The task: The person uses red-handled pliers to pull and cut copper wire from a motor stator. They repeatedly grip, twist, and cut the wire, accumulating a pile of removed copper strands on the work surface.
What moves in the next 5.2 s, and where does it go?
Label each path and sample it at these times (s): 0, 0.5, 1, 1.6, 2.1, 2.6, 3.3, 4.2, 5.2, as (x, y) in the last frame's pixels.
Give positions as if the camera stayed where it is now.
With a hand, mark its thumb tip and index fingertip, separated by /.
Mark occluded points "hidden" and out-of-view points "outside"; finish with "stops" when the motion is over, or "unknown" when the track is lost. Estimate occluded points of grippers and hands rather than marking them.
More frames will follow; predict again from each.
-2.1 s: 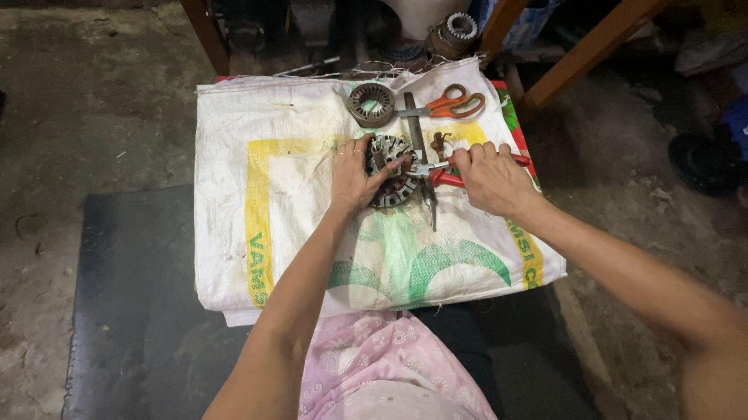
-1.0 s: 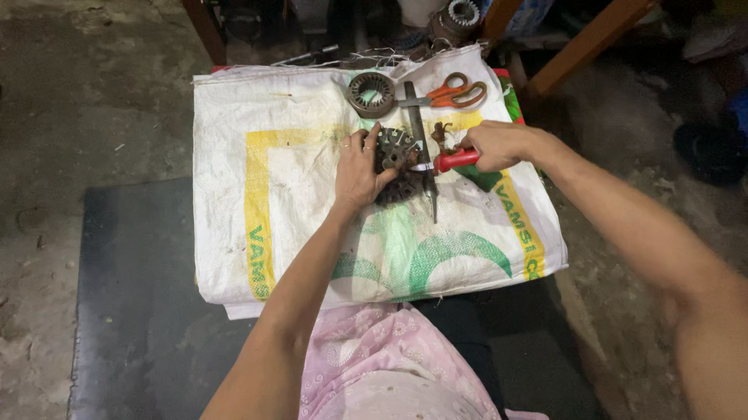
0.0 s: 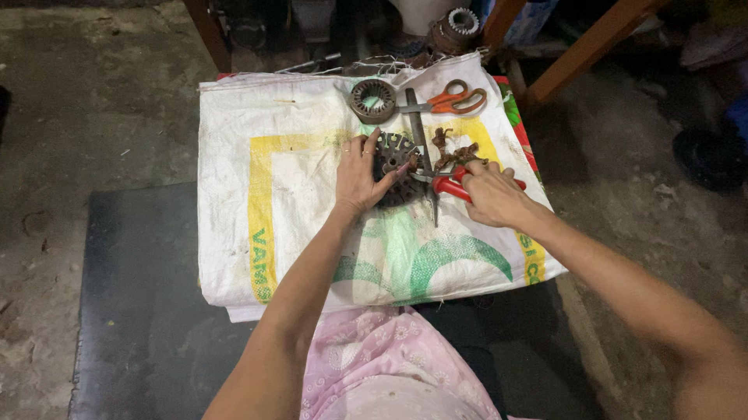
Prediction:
red-handled pliers: (449, 181) (445, 175) (443, 178) (445, 173) (451, 178) (444, 199) (452, 204) stops
motor stator with shaft and copper windings: (393, 169) (392, 169) (391, 168) (393, 173) (392, 169) (392, 169) (393, 170) (397, 153) (394, 162)
left hand: (397, 174)/(373, 127) (398, 175)/(375, 128) (402, 165)/(371, 129) (403, 167)/(375, 131) (399, 164)/(373, 130) (395, 166)/(372, 128) (399, 169)/(385, 166) (387, 166)/(371, 171) (383, 180)/(377, 164)
right hand: (476, 205)/(473, 190) (474, 193)/(466, 178) (469, 187)/(462, 171) (461, 172)/(466, 170) (478, 192)/(473, 173) (461, 217)/(446, 220) (464, 215)/(452, 214) (464, 218)/(456, 216) (463, 223)/(457, 219)

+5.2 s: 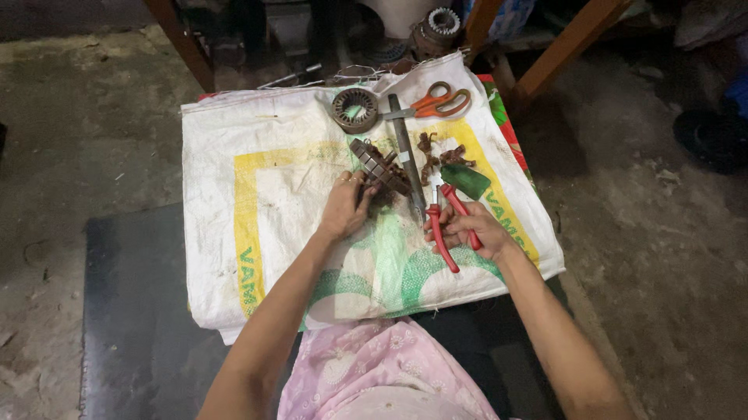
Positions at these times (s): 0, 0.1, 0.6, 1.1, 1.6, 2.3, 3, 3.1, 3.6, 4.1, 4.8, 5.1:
red-handled pliers: (444, 208) (445, 205) (414, 219) (410, 220) (408, 225) (431, 212) (417, 213) (422, 208) (414, 207) (417, 198) (418, 209) (431, 199)
right hand: (452, 225)/(446, 222) (449, 228)/(444, 220) (426, 246)/(432, 236) (421, 238)/(421, 236) (414, 248)/(409, 244) (420, 227)/(420, 226) (408, 229)/(413, 228) (412, 224)/(410, 215) (410, 221)/(410, 215) (407, 207)/(406, 206) (432, 247)/(409, 226) (447, 232)/(432, 218)

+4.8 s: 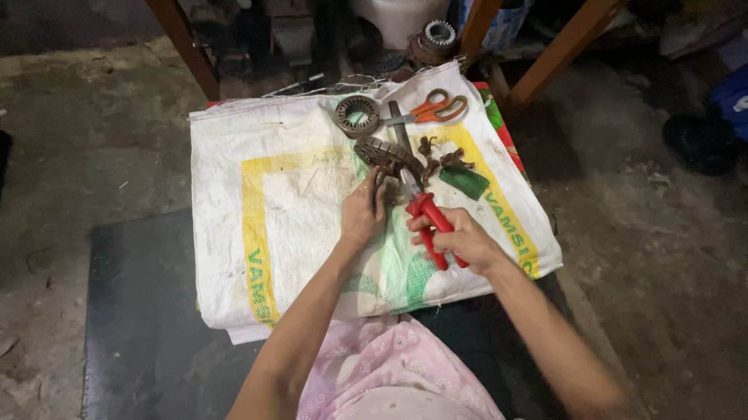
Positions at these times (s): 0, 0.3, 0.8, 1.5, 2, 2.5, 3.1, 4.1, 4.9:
red-handled pliers: (423, 209) (435, 199) (435, 184) (426, 190) (434, 191) (428, 196) (431, 197) (435, 186) (439, 173)
left hand: (382, 189)/(376, 168) (383, 190)/(377, 169) (384, 191)/(376, 168) (379, 194)/(374, 179) (380, 137)/(377, 144) (380, 140)/(378, 152) (380, 136)/(375, 155) (397, 118)/(378, 140) (397, 129)/(381, 147)
right hand: (437, 245)/(414, 225) (451, 231)/(437, 218) (447, 204)/(433, 202) (440, 217)/(446, 217) (454, 217)/(459, 212) (456, 219)/(453, 201) (451, 220)/(453, 203) (455, 207)/(456, 193) (456, 192)/(447, 190)

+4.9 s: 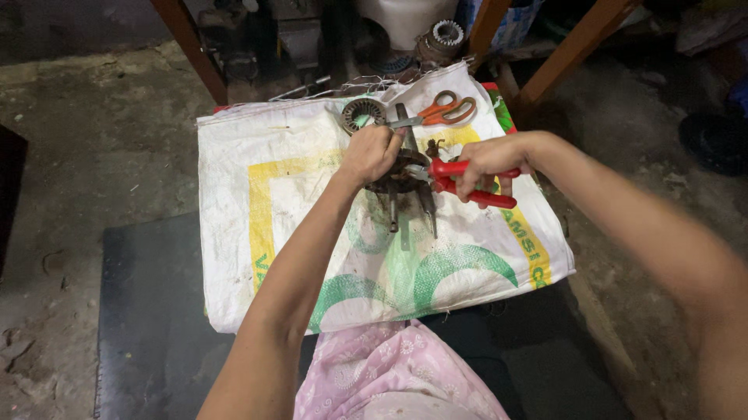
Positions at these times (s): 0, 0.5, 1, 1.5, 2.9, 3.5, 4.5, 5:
red-handled pliers: (446, 176) (454, 177) (444, 176) (445, 185) (434, 185) (429, 179) (451, 181) (445, 179)
left hand: (404, 131)/(387, 149) (410, 134)/(392, 155) (409, 136)/(395, 152) (413, 131)/(391, 156) (393, 120)/(381, 133) (392, 113)/(382, 121) (396, 123)/(385, 136) (395, 126)/(385, 139)
right hand: (464, 196)/(454, 194) (470, 189)/(468, 196) (455, 189)/(459, 196) (456, 212)/(450, 212) (445, 210)/(453, 202) (438, 202)/(444, 193) (473, 212)/(455, 210) (472, 204)/(455, 205)

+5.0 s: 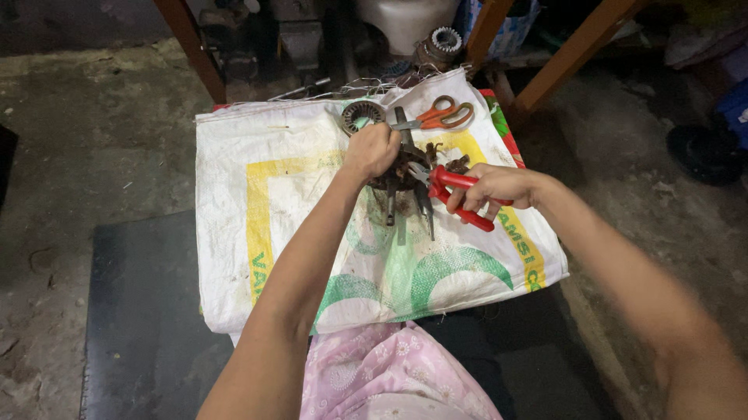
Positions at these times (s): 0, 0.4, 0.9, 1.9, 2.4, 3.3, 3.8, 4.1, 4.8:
red-handled pliers: (445, 183) (436, 182) (437, 188) (439, 187) (426, 188) (432, 192) (450, 199) (456, 164) (443, 160)
right hand: (471, 207)/(454, 209) (458, 199)/(448, 200) (449, 209)/(440, 208) (441, 220)/(450, 212) (442, 214)/(443, 206) (441, 220)/(443, 199) (472, 234)/(455, 227) (482, 176)/(485, 159) (467, 171)/(473, 149)

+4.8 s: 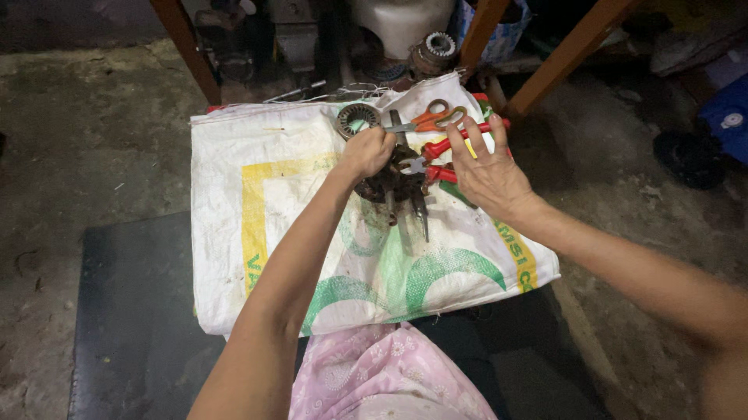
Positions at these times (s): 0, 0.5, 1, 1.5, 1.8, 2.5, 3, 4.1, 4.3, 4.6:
red-handled pliers: (439, 161) (442, 160) (439, 166) (440, 168) (438, 177) (440, 186) (438, 189) (453, 185) (447, 192) (453, 189)
motor stator with shaft and copper windings: (388, 176) (390, 177) (388, 175) (390, 178) (390, 187) (400, 186) stops
left hand: (392, 136)/(385, 146) (393, 133)/(382, 145) (389, 129)/(380, 145) (384, 125)/(377, 149) (397, 129)/(382, 149) (394, 165)/(377, 145) (427, 214)/(371, 154) (422, 216)/(379, 155) stops
right hand: (463, 172)/(469, 150) (463, 167)/(470, 149) (457, 176)/(464, 162) (466, 186)/(464, 178) (469, 197)/(459, 184) (462, 202)/(465, 189) (462, 210)/(463, 189) (485, 209)/(466, 200) (474, 207)/(465, 182) (490, 208)/(477, 202)

